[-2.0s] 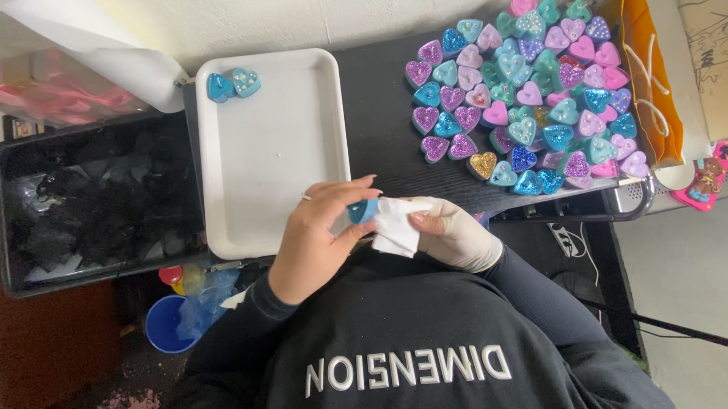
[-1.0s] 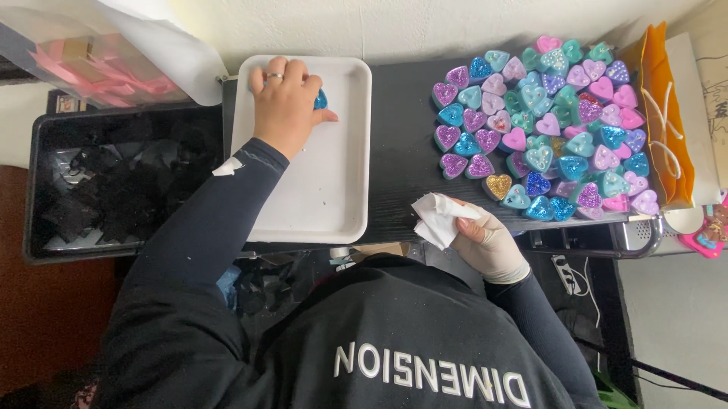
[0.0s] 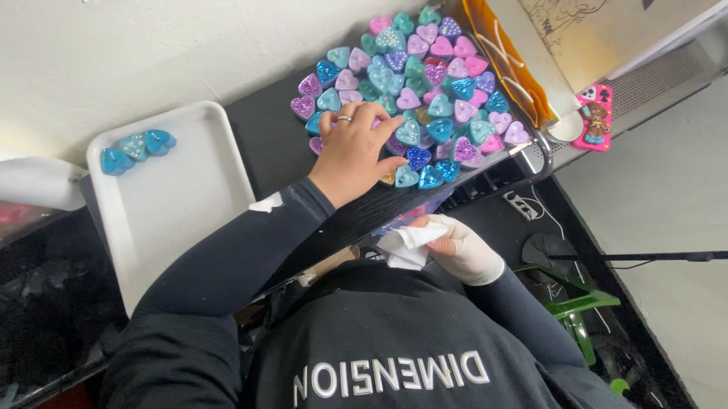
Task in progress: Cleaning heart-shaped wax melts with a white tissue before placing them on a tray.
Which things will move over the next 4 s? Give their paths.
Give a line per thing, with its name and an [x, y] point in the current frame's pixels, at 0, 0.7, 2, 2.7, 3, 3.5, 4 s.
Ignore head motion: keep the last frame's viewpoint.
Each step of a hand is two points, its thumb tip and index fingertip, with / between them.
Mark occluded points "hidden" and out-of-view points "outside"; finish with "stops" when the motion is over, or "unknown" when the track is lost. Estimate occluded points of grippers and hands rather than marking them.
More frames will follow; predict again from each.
white tissue: [408, 243] [428, 198] [395, 284] [359, 215] [349, 244] [338, 226] [341, 211]
light blue pearl-studded heart wax melt: [408, 132] [397, 169] [345, 237] [344, 230] [297, 222] [305, 229] [290, 224]
left hand: [403, 166]/[401, 123] [413, 190]/[406, 146] [348, 264]/[338, 210] [337, 236]/[337, 214] [299, 241]/[295, 201] [303, 241]/[306, 214] [274, 239]/[276, 217]
right hand: [430, 241]/[408, 229] [448, 199]/[428, 172] [390, 290]/[377, 274] [360, 243]/[349, 241] [363, 259]/[357, 259] [353, 235]/[331, 201] [348, 220]/[334, 198]

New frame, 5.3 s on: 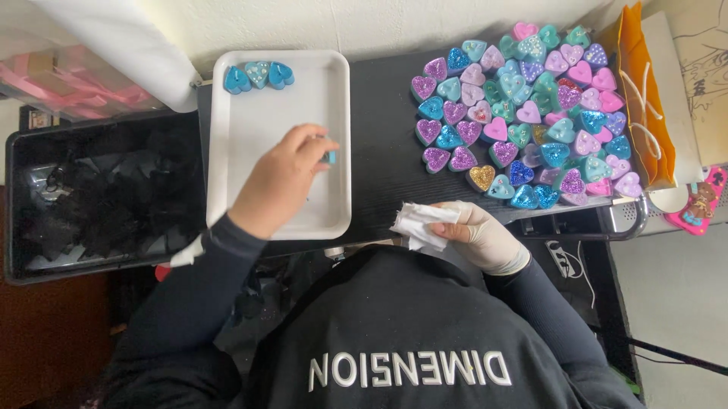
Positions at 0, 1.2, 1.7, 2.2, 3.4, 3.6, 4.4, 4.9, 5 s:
white tissue: [422, 224] [452, 224] [523, 258] [527, 259] [446, 195] [431, 199] [450, 218] [431, 206] [426, 209]
light blue pearl-studded heart wax melt: [329, 157] hidden [312, 72] stops
blue glitter heart wax melt: [554, 153] [554, 153] [554, 153] [560, 150] [420, 198] [421, 210] [414, 219] [405, 214] [393, 205]
left hand: [326, 164]/[332, 148] [363, 90]/[359, 48] [564, 172]/[562, 135] [567, 167]/[560, 135] [433, 217]/[408, 192] [443, 225]/[413, 170] [435, 249]/[431, 195] [420, 241]/[406, 176] [418, 224]/[396, 168]
right hand: [434, 226]/[416, 222] [462, 223]/[450, 213] [534, 264]/[521, 256] [535, 261]/[525, 254] [461, 211]/[420, 179] [454, 209]/[412, 192] [451, 211]/[435, 206] [443, 228]/[418, 190] [434, 238]/[416, 192]

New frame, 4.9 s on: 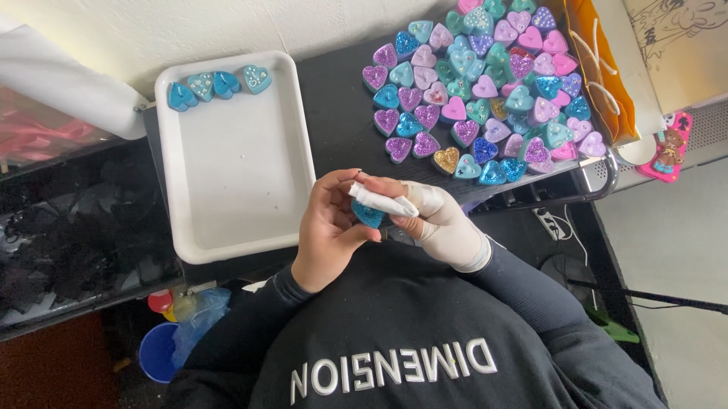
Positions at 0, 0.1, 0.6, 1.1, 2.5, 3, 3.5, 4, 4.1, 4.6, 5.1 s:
white tissue: [383, 201] [379, 204] [434, 234] [414, 228] [412, 217] [418, 188] [419, 184] [420, 183] [421, 183] [423, 182] [442, 205]
blue glitter heart wax melt: [366, 211] [354, 204] [370, 218] [374, 214] [332, 185] [281, 88] [277, 80] [267, 110] [264, 106] [269, 106] [278, 71]
left hand: [380, 238]/[357, 173] [377, 220]/[345, 167] [383, 248]/[375, 198] [392, 247]/[377, 198] [349, 210]/[326, 169] [287, 109]/[287, 65] [278, 93]/[282, 36] [291, 117]/[263, 84] [290, 111]/[256, 61] [281, 124]/[278, 98] [304, 89]/[289, 45]
right hand: [397, 221]/[369, 186] [391, 233]/[366, 189] [443, 246]/[422, 231] [417, 239]/[401, 226] [423, 214]/[395, 197] [429, 185]/[407, 166] [432, 180]/[409, 162] [432, 179]/[408, 161] [432, 179]/[409, 161] [436, 179]/[413, 161] [454, 199]/[441, 201]

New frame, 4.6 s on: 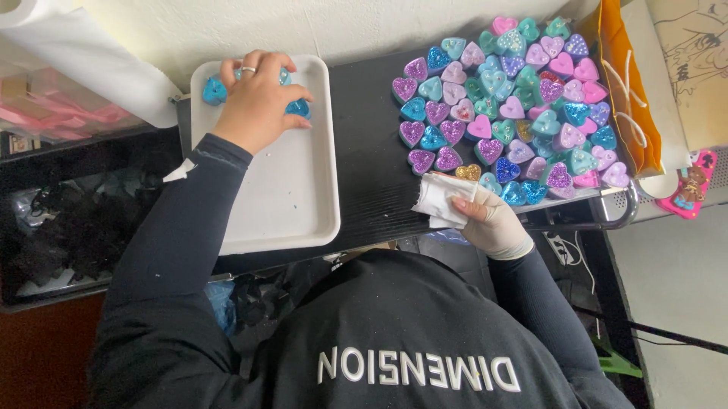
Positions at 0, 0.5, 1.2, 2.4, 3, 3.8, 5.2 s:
white tissue: [444, 199] [462, 224] [440, 256] [519, 242] [509, 246] [512, 249] [433, 212]
blue glitter heart wax melt: [297, 109] [310, 77] [302, 78] stops
light blue heart wax melt: [430, 87] [430, 87] [430, 87] [430, 87] [430, 87] [430, 87] [407, 200]
left hand: [308, 128]/[308, 103] [334, 97]/[325, 55] [389, 272]/[393, 170] [400, 101]/[414, 92] [405, 108]/[409, 115] [425, 94]/[443, 74] [412, 221]/[401, 188]
right hand: [457, 198]/[434, 177] [474, 219]/[461, 220] [429, 249]/[430, 245] [500, 242]/[494, 235] [491, 248]/[488, 241] [495, 248]/[489, 244] [450, 210]/[413, 191]

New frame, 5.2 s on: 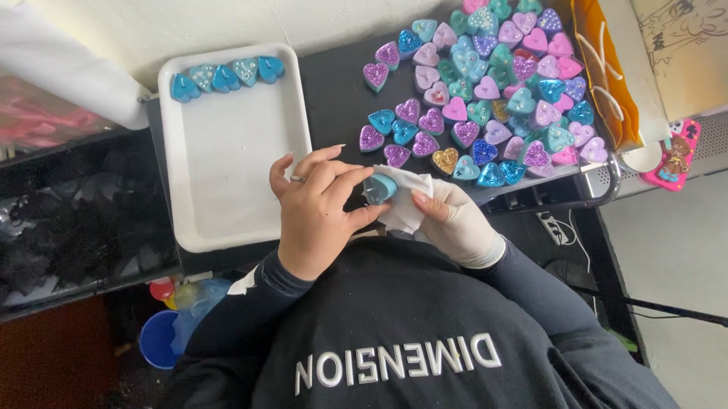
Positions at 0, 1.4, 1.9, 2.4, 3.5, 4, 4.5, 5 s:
white tissue: [404, 198] [349, 248] [350, 201] [308, 218] [326, 221] [397, 221] [433, 181] [384, 238]
light blue heart wax melt: [380, 187] [327, 212] [292, 205] hidden [313, 222] [332, 216] [363, 212] [364, 202]
left hand: [384, 207]/[370, 175] [324, 234]/[329, 192] [281, 214]/[293, 179] [298, 229]/[272, 168] [312, 236]/[282, 190] [332, 226]/[333, 214] [359, 233]/[363, 194] [364, 215]/[376, 191]
right hand: [419, 194]/[384, 177] [338, 263]/[329, 249] [338, 204]/[335, 192] [305, 236]/[293, 186] [317, 230]/[299, 205] [377, 238]/[368, 230] [422, 180]/[415, 166] [382, 229]/[370, 205]

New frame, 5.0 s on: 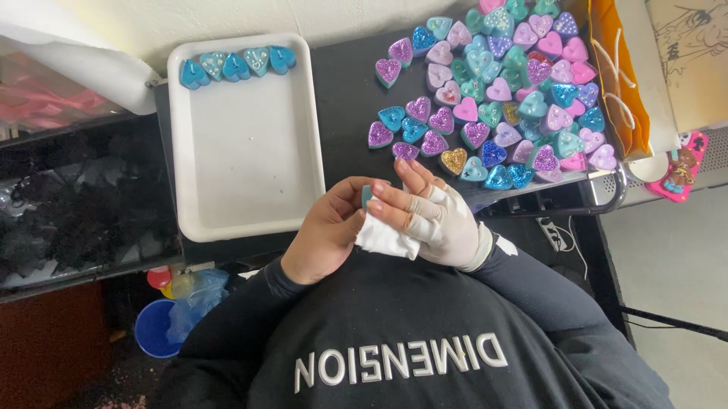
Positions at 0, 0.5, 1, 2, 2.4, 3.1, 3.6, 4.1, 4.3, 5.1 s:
white tissue: [387, 235] [445, 192] [400, 229] [394, 194] [392, 223] [396, 230] [443, 167] [400, 190] [402, 200] [449, 178]
left hand: [368, 211]/[380, 187] [357, 193]/[376, 176] [355, 198]/[368, 208] [354, 191]/[379, 184] [363, 203]/[383, 193] [360, 184]/[385, 179] [355, 174]/[380, 161] [356, 182]/[375, 179] [371, 203]/[377, 165] [331, 188]/[384, 173]
right hand: [385, 226]/[374, 201] [427, 205]/[433, 164] [394, 233]/[380, 202] [384, 215]/[373, 177] [380, 232]/[374, 197] [391, 213]/[381, 211] [435, 172]/[431, 145] [376, 204]/[381, 152] [385, 199]/[385, 164] [441, 177]/[440, 158]

